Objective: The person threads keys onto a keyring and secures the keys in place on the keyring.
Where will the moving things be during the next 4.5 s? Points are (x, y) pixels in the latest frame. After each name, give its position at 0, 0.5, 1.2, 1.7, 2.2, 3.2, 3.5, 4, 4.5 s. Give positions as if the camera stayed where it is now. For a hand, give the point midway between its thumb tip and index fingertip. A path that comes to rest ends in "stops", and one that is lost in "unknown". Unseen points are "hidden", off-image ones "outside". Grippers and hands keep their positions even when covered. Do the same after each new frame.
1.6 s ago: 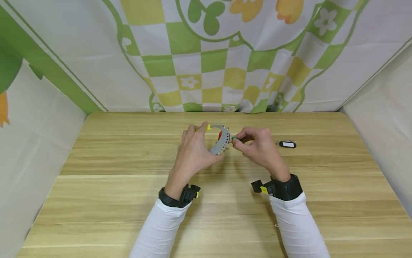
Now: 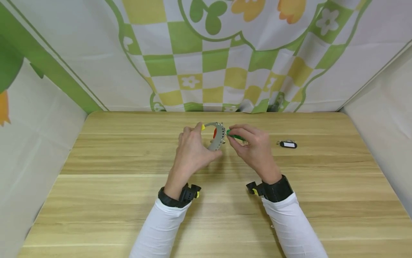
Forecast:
key with green tag: (236, 136) (237, 136) (232, 139) (228, 141) (230, 142) (226, 135) stops
key with black tag: (288, 144) (288, 144) (288, 144) (288, 144) (288, 144) (288, 144) (282, 143) (283, 139) (273, 137)
right hand: (223, 135) (223, 139) (223, 133) (225, 133) (228, 131) (277, 137) (273, 142) (277, 134) (267, 126)

